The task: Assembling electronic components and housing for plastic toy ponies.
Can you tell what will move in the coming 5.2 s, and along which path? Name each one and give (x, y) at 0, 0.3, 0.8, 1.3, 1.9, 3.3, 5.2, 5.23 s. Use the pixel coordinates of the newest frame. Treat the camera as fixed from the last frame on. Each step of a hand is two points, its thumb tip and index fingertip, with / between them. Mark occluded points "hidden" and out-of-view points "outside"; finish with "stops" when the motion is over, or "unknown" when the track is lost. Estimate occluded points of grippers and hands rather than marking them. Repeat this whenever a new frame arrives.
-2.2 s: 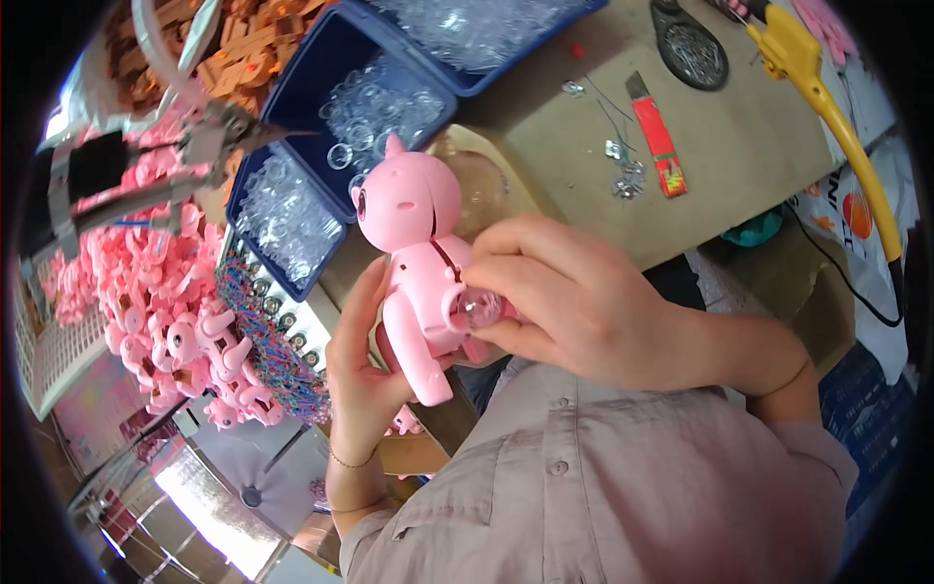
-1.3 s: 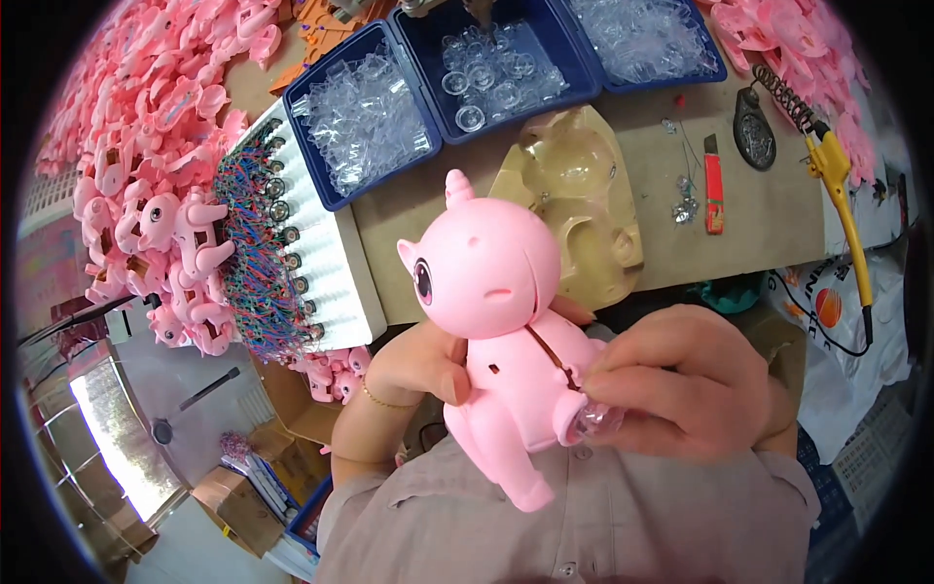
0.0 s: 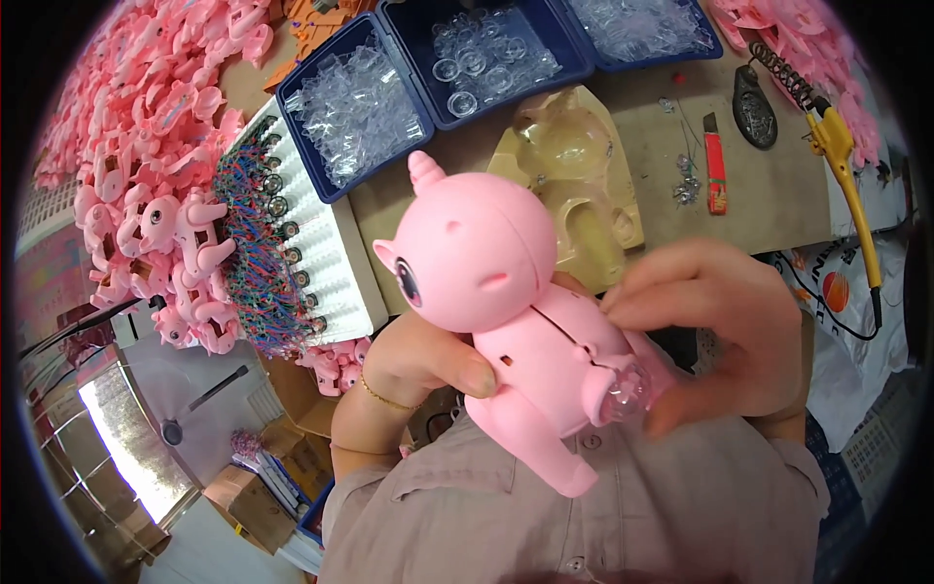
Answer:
pink toy pony: (518, 321) (546, 333) (533, 259) (723, 246) (741, 270) (689, 340) (646, 319) (644, 318)
clear plastic dome: (625, 394) (643, 419) hidden hidden hidden hidden hidden hidden
left hand: (478, 372)/(532, 234) (525, 454)/(602, 301) (589, 344)/(551, 207) (633, 290)/(624, 185) (643, 295)/(613, 177) (662, 371)/(636, 254) (580, 346)/(583, 247) (575, 346)/(580, 249)
right hand: (626, 445)/(619, 334) (650, 284)/(589, 212) (693, 243)/(606, 164) (815, 169)/(658, 139) (791, 170)/(712, 159) (852, 286)/(726, 290) (896, 303)/(747, 287) (900, 326)/(753, 308)

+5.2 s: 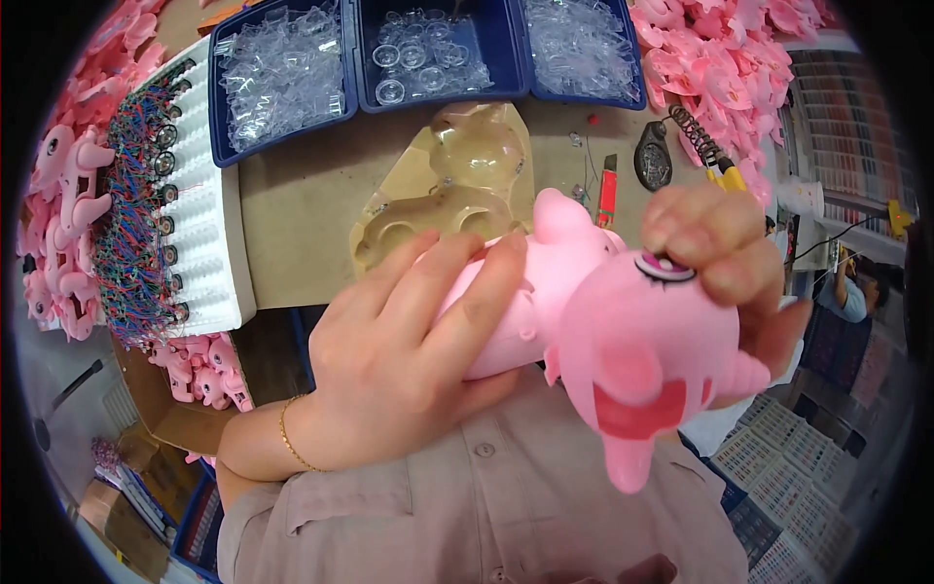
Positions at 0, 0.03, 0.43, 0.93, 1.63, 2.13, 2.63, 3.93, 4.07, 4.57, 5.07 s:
pink toy pony: (584, 314) (583, 312) (439, 252) (453, 309) (433, 277) (380, 252) (398, 268) (482, 201) stops
clear plastic dome: hidden hidden (517, 236) (561, 378) (581, 349) (604, 298) (600, 337) (520, 240) (518, 242) (508, 239) hidden
left hand: (483, 349)/(515, 247) (479, 348)/(514, 247) (371, 272)/(458, 274) (344, 315)/(454, 300) (335, 366)/(413, 266) (387, 372)/(358, 204) (380, 393)/(378, 224) (444, 258)/(494, 190) (435, 261)/(489, 188) (434, 260)/(480, 181) (417, 267)/(485, 192)
right hand: (801, 299)/(701, 279) (806, 314)/(707, 293) (598, 319)/(534, 117) (535, 439)/(564, 336) (545, 405)/(615, 320) (580, 360)/(626, 257) (551, 407)/(600, 267) (514, 264)/(535, 236) (513, 264)/(533, 236) (507, 265)/(523, 241) (512, 275)/(525, 235)

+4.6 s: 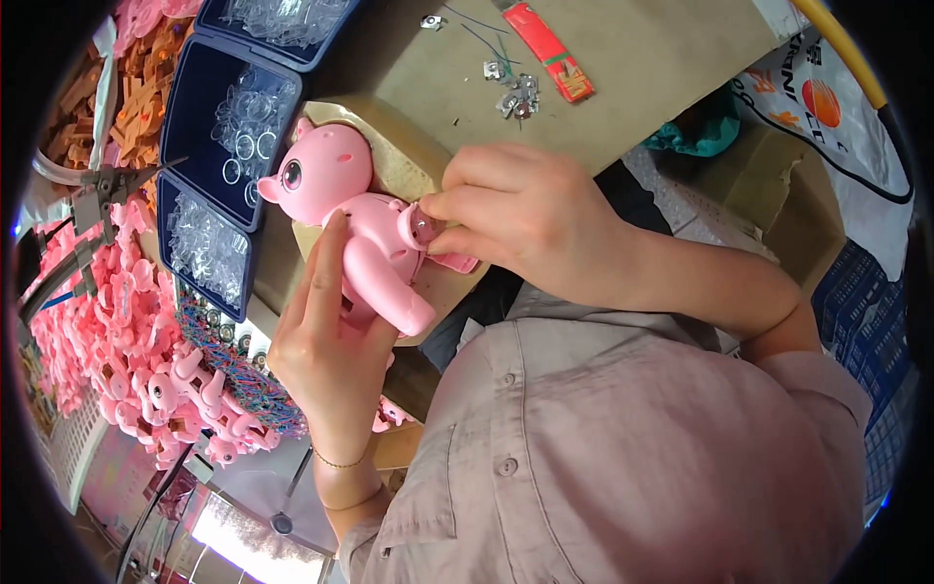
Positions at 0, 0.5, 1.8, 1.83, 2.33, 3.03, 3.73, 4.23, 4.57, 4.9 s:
pink toy pony: (365, 226) (359, 221) (381, 320) (381, 326) (353, 334) (297, 317) (307, 402) (341, 302) (333, 249) (315, 340)
clear plastic dome: (425, 225) hidden hidden hidden hidden hidden hidden hidden hidden (349, 347)
left hand: (394, 286)/(341, 210) (384, 303)/(356, 211) (370, 320)/(334, 265) (381, 328)/(337, 268) (437, 342)/(354, 299) (411, 334)/(325, 281) (399, 457)/(258, 395) (387, 453)/(238, 379) (377, 420)/(218, 331) (246, 354)/(314, 319)
right hand: (452, 245)/(440, 213) (456, 259)/(411, 226) (272, 279)/(260, 258) (279, 285)/(261, 266) (190, 284)/(236, 256) (176, 422)/(188, 273) (238, 555)/(214, 145) outside/(321, 4) outside/(310, 25) (219, 370)/(144, 156)

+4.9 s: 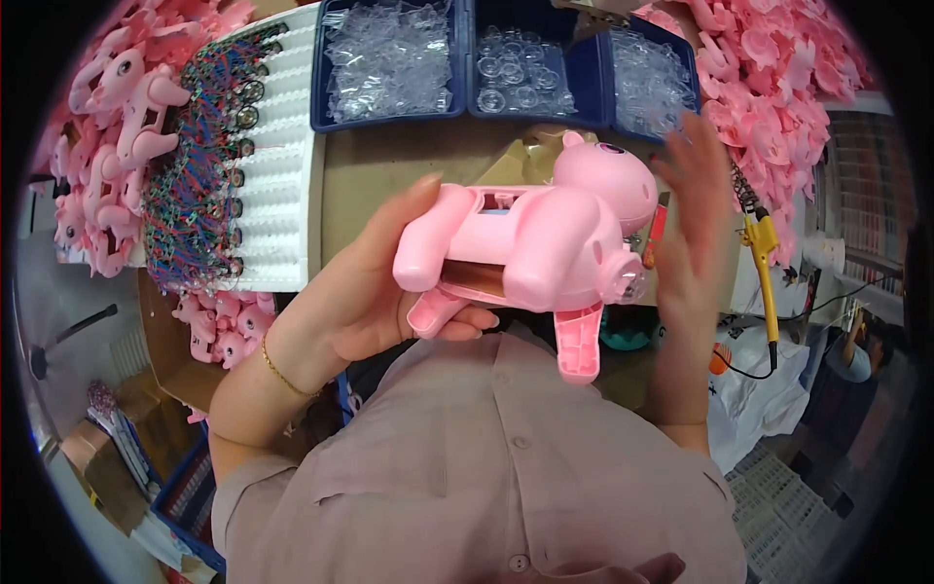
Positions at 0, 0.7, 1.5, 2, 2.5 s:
pink toy pony: (525, 245) (513, 276) (570, 274) (545, 295) (199, 400)
left hand: (413, 173)/(497, 227) (428, 205)/(503, 266) (501, 383)/(486, 261) (515, 397)/(462, 253) (197, 397)/(199, 378)
right hand: (664, 233)/(688, 126) (553, 343)/(559, 216) (578, 277)/(582, 193) (536, 443)/(553, 243) (405, 277)/(395, 251)

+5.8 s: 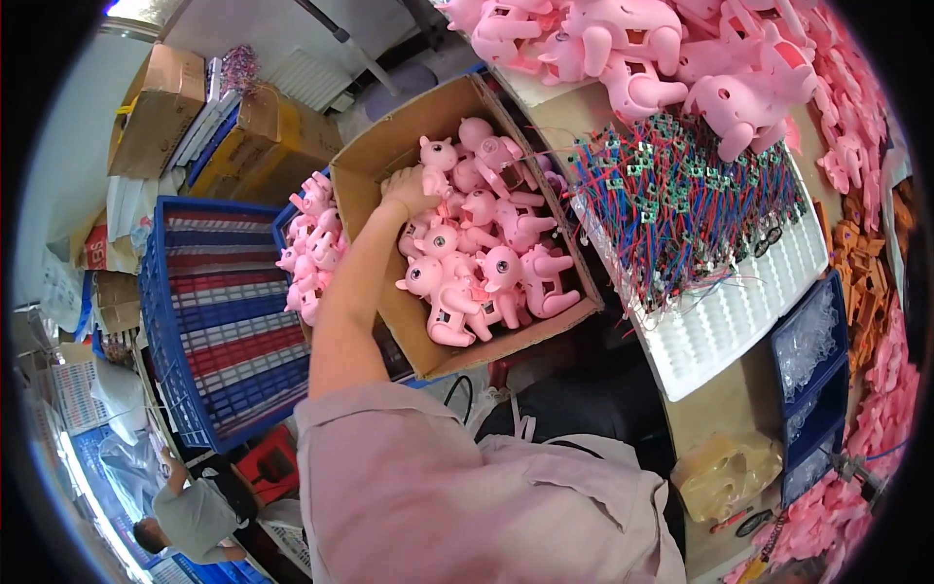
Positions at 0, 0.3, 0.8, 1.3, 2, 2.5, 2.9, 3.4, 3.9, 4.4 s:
pink pony half shell: hidden (777, 565) (746, 462) (737, 482) stops
orange gearbox module: hidden hidden hidden hidden hidden (889, 264) (778, 463) (723, 512) (726, 531) (734, 514)
left hand: (437, 199)/(420, 173) (452, 202)/(430, 175) (502, 239)/(497, 221) (704, 448)/(703, 434) (827, 283)/(829, 259) (875, 288)/(879, 257) (780, 467)/(782, 442) (735, 509)/(722, 497) (704, 522)/(740, 513) (710, 529)/(739, 499)

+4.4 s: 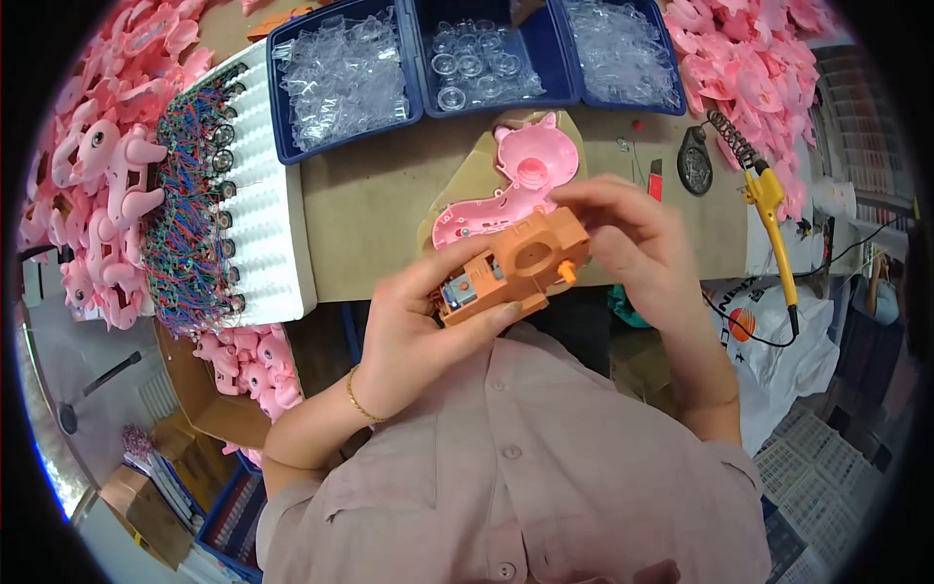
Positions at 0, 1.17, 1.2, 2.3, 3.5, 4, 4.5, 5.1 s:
orange gearbox module: (511, 270) (520, 237) stops
wired circuit board with speaker: hidden hidden hidden (171, 124) (333, 291) (364, 275) (251, 335) (308, 224)
wired circuit board with speaker: hidden hidden hidden hidden hidden (195, 190) (159, 214) (306, 298)
left hand: (516, 322)/(501, 246) (192, 258)/(193, 244) (192, 266)/(191, 250) (190, 135)/(176, 138) (312, 302)/(316, 278) (195, 188)/(180, 194) (121, 213)/(122, 197) (272, 313)/(262, 293)
right hand: (581, 253)/(557, 194) (619, 228)/(603, 216) (616, 228)/(601, 216) (596, 238)/(589, 230) (366, 312)/(341, 276) (395, 283)/(382, 269) (281, 323)/(263, 313) (323, 291)/(293, 226)

